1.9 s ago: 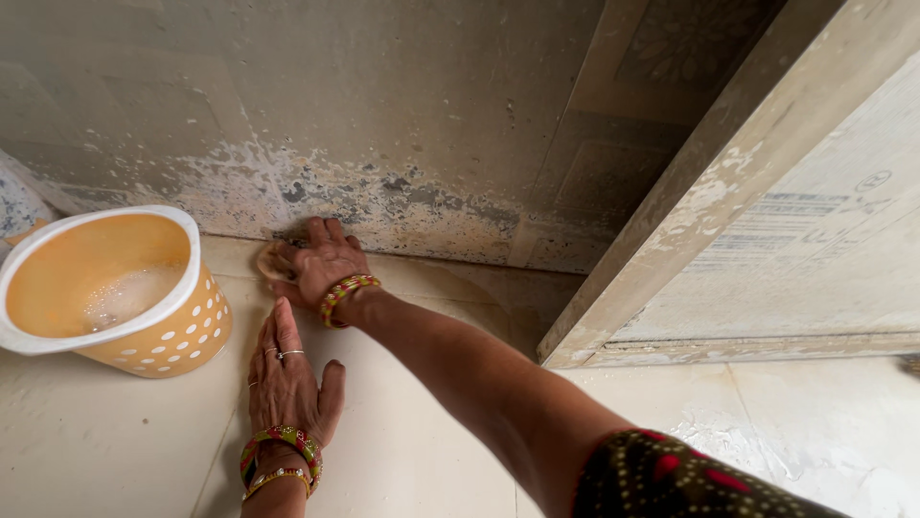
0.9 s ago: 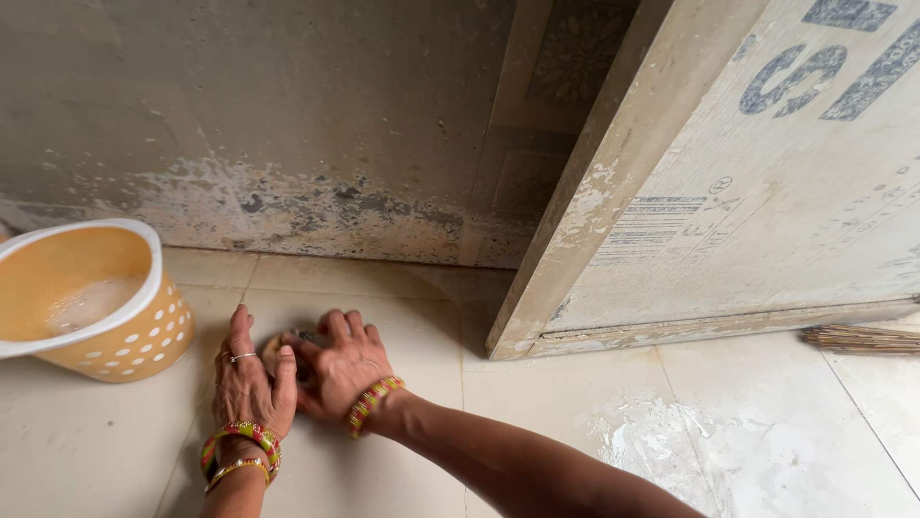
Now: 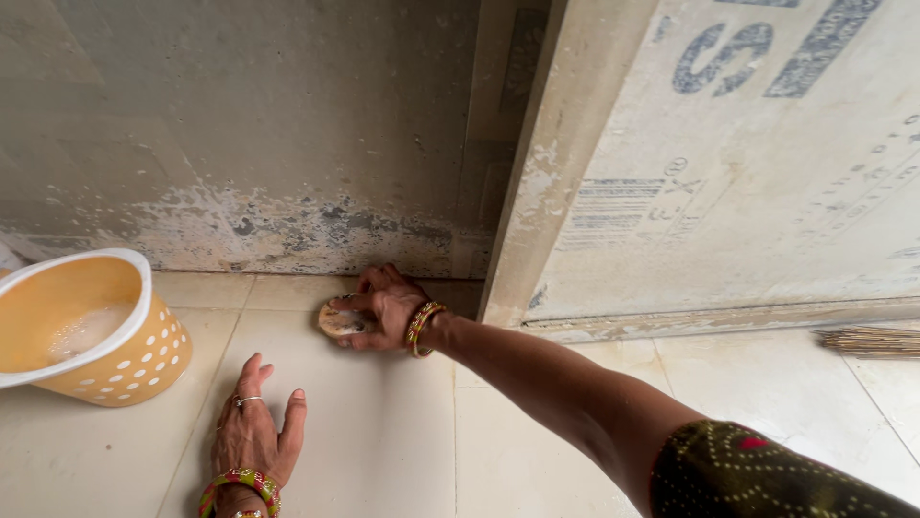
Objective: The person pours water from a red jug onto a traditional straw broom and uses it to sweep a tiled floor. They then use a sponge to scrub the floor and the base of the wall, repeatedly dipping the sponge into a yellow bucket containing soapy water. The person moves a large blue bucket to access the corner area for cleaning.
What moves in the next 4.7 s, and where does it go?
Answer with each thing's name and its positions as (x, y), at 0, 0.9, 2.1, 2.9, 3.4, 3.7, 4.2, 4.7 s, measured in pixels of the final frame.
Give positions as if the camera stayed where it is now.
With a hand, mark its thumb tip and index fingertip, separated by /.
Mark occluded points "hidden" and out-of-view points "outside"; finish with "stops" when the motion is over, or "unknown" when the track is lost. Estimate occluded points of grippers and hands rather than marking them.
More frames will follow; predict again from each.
oval tan scrub brush: (346, 318) (400, 336) (392, 409) (475, 372) (452, 321) (414, 326) (442, 317) (392, 303)
left hand: (297, 396)/(253, 354) (289, 419)/(242, 363) (320, 416)/(243, 364) (380, 428)/(338, 371) (400, 412)/(356, 357) (390, 422)/(346, 364) (392, 417)/(349, 361) (373, 411)/(330, 355)
right hand: (348, 349)/(337, 305) (404, 369)/(385, 323) (402, 448)/(377, 398) (482, 402)/(458, 355) (436, 335)/(460, 300) (406, 357)/(423, 338) (426, 361)/(436, 334) (381, 339)/(382, 310)

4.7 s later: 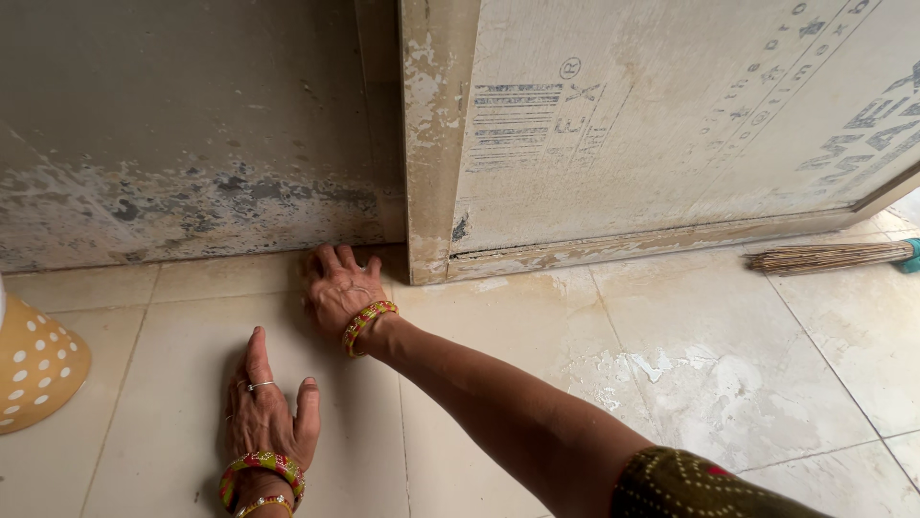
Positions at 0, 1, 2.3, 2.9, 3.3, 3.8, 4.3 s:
oval tan scrub brush: (319, 268) (346, 326) (468, 341) (534, 306) (546, 311) (549, 299) (548, 316)
left hand: (309, 383)/(251, 331) (317, 378)/(261, 326) (494, 410)/(442, 297) (494, 412)/(437, 284) (478, 411)/(436, 286) (489, 407)/(442, 286) (483, 411)/(436, 290)
right hand: (311, 308)/(310, 277) (353, 367)/(332, 321) (469, 372)/(453, 327) (545, 340)/(518, 299) (554, 347)/(533, 304) (558, 333)/(537, 295) (551, 353)/(535, 312)

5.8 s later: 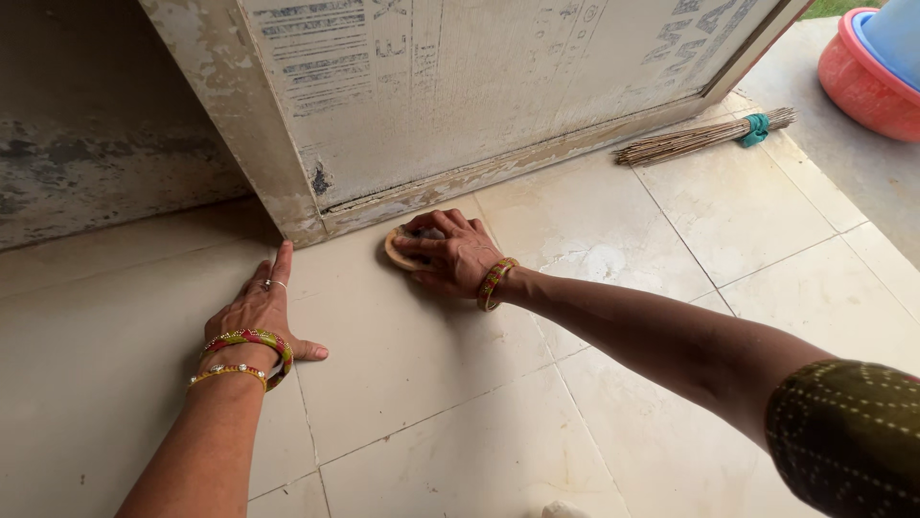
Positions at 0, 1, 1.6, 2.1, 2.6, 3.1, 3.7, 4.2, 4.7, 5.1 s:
oval tan scrub brush: (413, 248) (154, 346) (30, 459) outside outside outside outside outside outside outside
left hand: (328, 361)/(280, 242) outside/(79, 398) outside outside outside outside outside outside outside outside
right hand: (419, 281)/(399, 245) (180, 380)/(123, 350) (49, 502)/outside outside outside outside outside outside outside outside

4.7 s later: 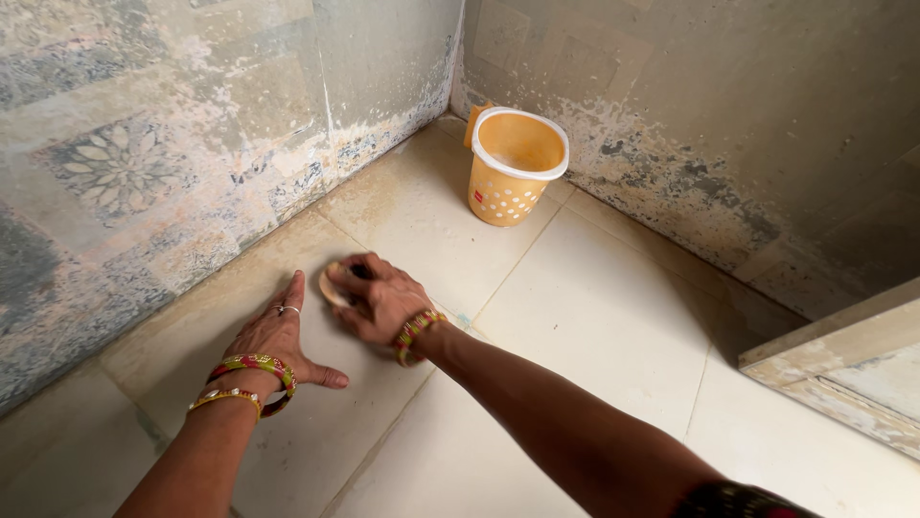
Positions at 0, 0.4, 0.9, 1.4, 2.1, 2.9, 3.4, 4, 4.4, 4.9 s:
oval tan scrub brush: (344, 285) (319, 305) (327, 309) (318, 324) (308, 325) (275, 388) (258, 394) (241, 417) outside (108, 421)
left hand: (344, 390)/(294, 270) (343, 386)/(259, 287) (309, 407)/(248, 293) (305, 415)/(249, 297) outside/(240, 392) outside/(246, 469) outside/(243, 469) outside/(205, 489) outside outside
right hand: (341, 315)/(330, 273) (311, 337)/(303, 292) (330, 340)/(314, 293) (331, 355)/(295, 316) (308, 356)/(293, 309) (287, 427)/(255, 378) (265, 428)/(234, 383) (250, 453)/(216, 406) outside (107, 468)/(77, 413)

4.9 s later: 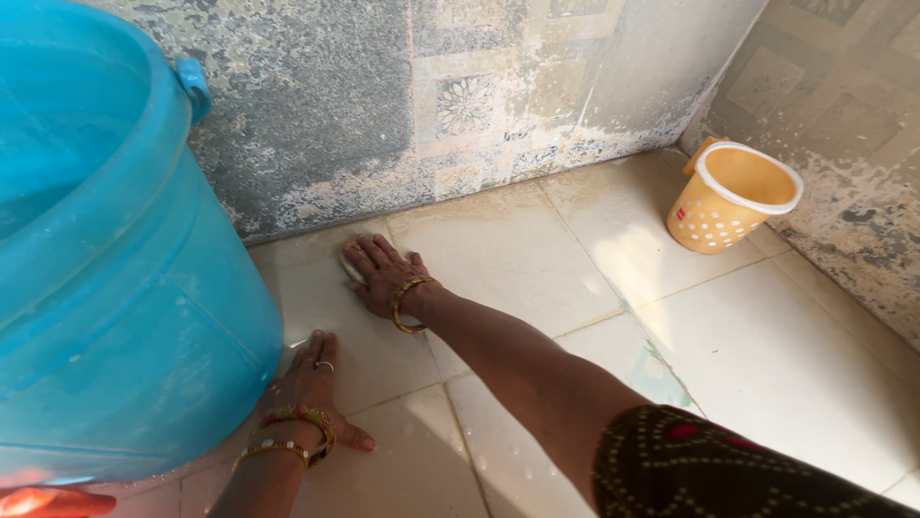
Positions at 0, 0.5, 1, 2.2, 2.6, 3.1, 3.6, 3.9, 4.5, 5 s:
oval tan scrub brush: (361, 259) (354, 361) (349, 264) (345, 360) (356, 288) (347, 364) (329, 383) (343, 324) (332, 374) (369, 302)
left hand: (368, 459)/(329, 337) (365, 457)/(296, 339) (373, 457)/(304, 342) (363, 462)/(302, 346) (365, 461)/(303, 347) (362, 455)/(296, 363) (363, 444)/(307, 378) (369, 455)/(300, 362) stops
right hand: (352, 285)/(348, 248) (361, 394)/(335, 355) (341, 288)/(335, 250) (363, 395)/(331, 357) (352, 319)/(339, 277) (364, 400)/(333, 363) (350, 430)/(319, 383) (350, 353)/(328, 321) (349, 418)/(315, 375) (367, 333)/(358, 289)

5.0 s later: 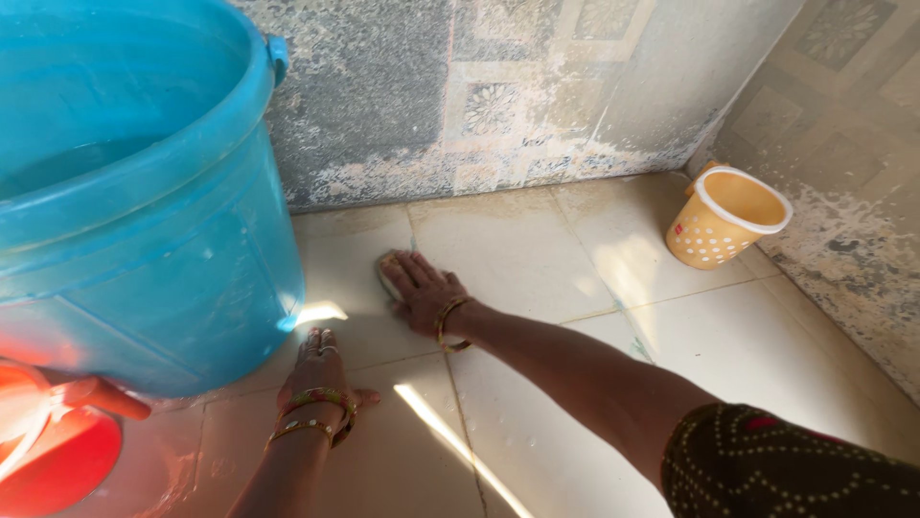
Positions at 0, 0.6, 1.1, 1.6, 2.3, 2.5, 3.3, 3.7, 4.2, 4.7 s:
oval tan scrub brush: (395, 276) (449, 277) (481, 294) (589, 247) (574, 244) (515, 247) (383, 313) (365, 298) (370, 350) (387, 390)
yellow polka-dot bucket: (726, 216) (726, 216) (726, 216) (726, 216) (673, 233) (592, 242) (394, 382) (388, 430) stops
left hand: (377, 402)/(325, 328) (424, 382)/(400, 290) (488, 295)/(478, 301) (596, 258)/(584, 253) (578, 251)/(567, 242) (521, 252)/(500, 235) (365, 298)/(368, 314) (351, 304)/(349, 293) (328, 356)/(303, 330) (333, 389)/(322, 357)
right hand: (391, 304)/(386, 264) (449, 310)/(439, 268) (488, 270)/(470, 284) (606, 233)/(622, 213) (651, 242)/(660, 233) (575, 268)/(585, 255) (422, 445)/(423, 424) (392, 311)/(394, 322) (352, 379)/(369, 352) (369, 424)/(388, 396)

